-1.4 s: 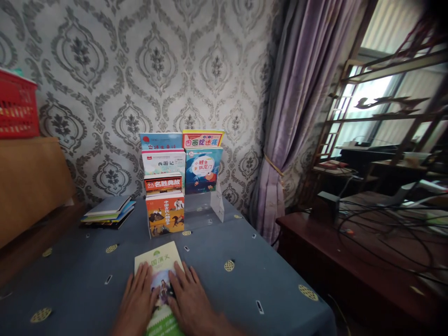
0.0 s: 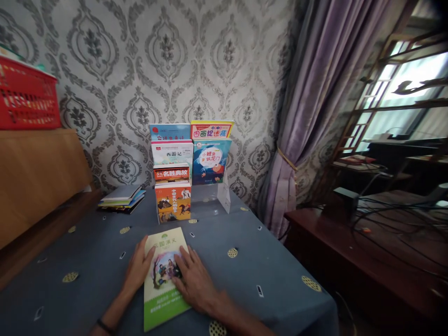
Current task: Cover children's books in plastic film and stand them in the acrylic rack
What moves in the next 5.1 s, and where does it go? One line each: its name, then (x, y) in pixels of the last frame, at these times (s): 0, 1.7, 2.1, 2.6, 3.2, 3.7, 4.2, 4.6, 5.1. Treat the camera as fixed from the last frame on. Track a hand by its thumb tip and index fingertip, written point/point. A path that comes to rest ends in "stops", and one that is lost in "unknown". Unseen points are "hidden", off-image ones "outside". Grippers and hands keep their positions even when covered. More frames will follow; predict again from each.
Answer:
cream and green children's book: (167, 273) (181, 263) (224, 260) (227, 259) (223, 256) (225, 249) (219, 253) (216, 257) (212, 261)
left hand: (151, 246)/(148, 237) (156, 230)/(160, 231) (206, 186)/(212, 179) (206, 180)/(209, 175) (206, 181)/(210, 177) (210, 212)/(208, 200) (207, 246)/(204, 242) (202, 247)/(201, 244) (194, 249)/(196, 249)
right hand: (172, 280)/(173, 256) (199, 241)/(188, 244) (236, 241)/(225, 242) (239, 242)/(227, 241) (237, 241)/(224, 240) (237, 238)/(230, 240) (232, 243)/(230, 245) (228, 247)/(223, 243) (223, 250)/(219, 245)

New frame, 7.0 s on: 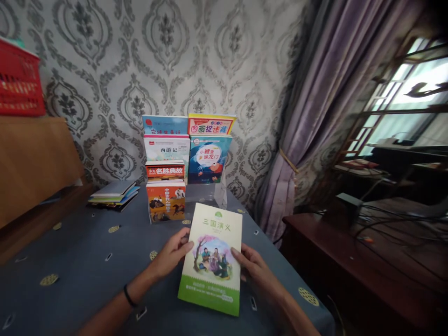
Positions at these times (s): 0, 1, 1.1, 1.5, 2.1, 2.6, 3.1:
cream and green children's book: (213, 256) (255, 228) (257, 228) (255, 227) (152, 190) (70, 113) (138, 103)
left hand: (196, 243)/(201, 237) (176, 116)/(173, 110) (171, 117)/(163, 118) (172, 122)/(160, 123) (137, 190)/(148, 191) (51, 114)/(56, 110) (125, 101)/(127, 100)
right hand: (230, 249)/(222, 247) (273, 227)/(267, 226) (275, 228)/(269, 227) (272, 227)/(266, 224) (171, 180)/(169, 177) (143, 101)/(156, 113) (153, 101)/(165, 112)

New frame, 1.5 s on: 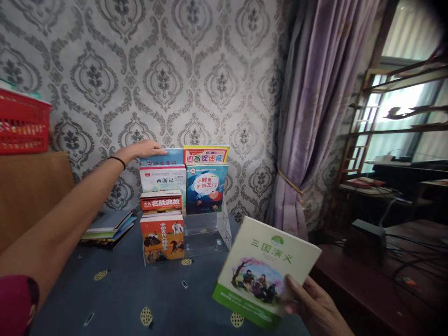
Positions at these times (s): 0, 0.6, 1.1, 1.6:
cream and green children's book: (264, 274) (139, 234) (67, 152) (136, 138)
left hand: (168, 154)/(156, 155) (120, 239)/(134, 236) (48, 154)/(54, 149) (123, 137)/(125, 135)
right hand: (284, 275)/(277, 269) (161, 223)/(160, 216) (139, 138)/(152, 147) (149, 136)/(161, 144)

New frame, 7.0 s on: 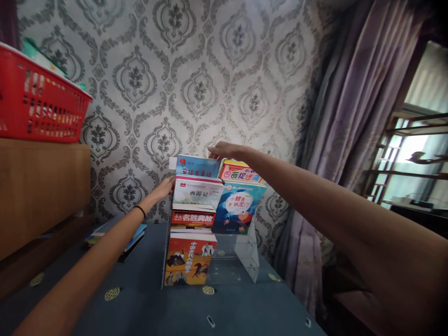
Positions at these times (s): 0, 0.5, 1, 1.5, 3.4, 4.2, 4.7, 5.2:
plain grey-blue thin book: (109, 227) (109, 227) (109, 227) (109, 227) (119, 225) (117, 230) (117, 231) (108, 237)
left hand: (181, 177)/(183, 183) (179, 176)/(182, 183) (170, 175)/(176, 183) (124, 232)/(126, 237) (126, 233)/(124, 236) (106, 232)/(100, 232) (110, 237)/(96, 233) (98, 241)/(97, 238)
right hand: (208, 149)/(209, 161) (210, 152)/(209, 161) (209, 148)/(210, 159) outside outside outside outside outside

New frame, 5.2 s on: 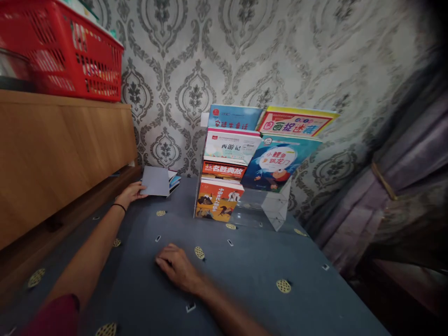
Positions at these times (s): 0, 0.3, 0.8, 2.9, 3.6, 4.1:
plain grey-blue thin book: (155, 181) (151, 186) (169, 242) (214, 254) (200, 261) (201, 264)
left hand: (149, 182)/(149, 181) (141, 196)/(141, 192) (150, 271)/(156, 260) (200, 240)/(204, 229) (205, 266)/(211, 243) (205, 272)/(209, 244)
right hand: (156, 260)/(158, 271) (160, 253)/(163, 267) (178, 290)/(169, 289) (181, 248)/(168, 240) (214, 258)/(210, 239) (208, 247)/(202, 233)

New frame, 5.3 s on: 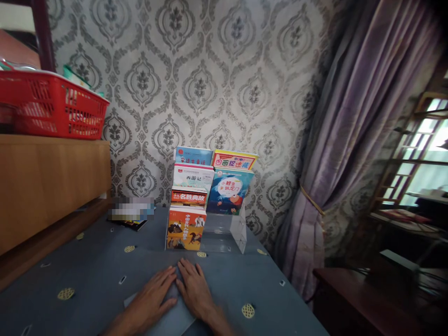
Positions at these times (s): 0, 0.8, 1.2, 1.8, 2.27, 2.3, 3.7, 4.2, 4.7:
left hand: (172, 300)/(178, 276) (170, 294)/(176, 275) (169, 294)/(174, 275) (169, 294)/(175, 276) (169, 293)/(178, 277) (169, 294)/(178, 277) (166, 288)/(176, 272) (167, 288)/(175, 275) (166, 156)/(165, 161)
right hand: (178, 280)/(175, 264) (179, 279)/(177, 263) (179, 279)/(180, 261) (182, 279)/(184, 264) (181, 289)/(183, 271) (180, 290)/(183, 272) (176, 296)/(180, 276) (181, 293)/(176, 289) (201, 176)/(197, 176)

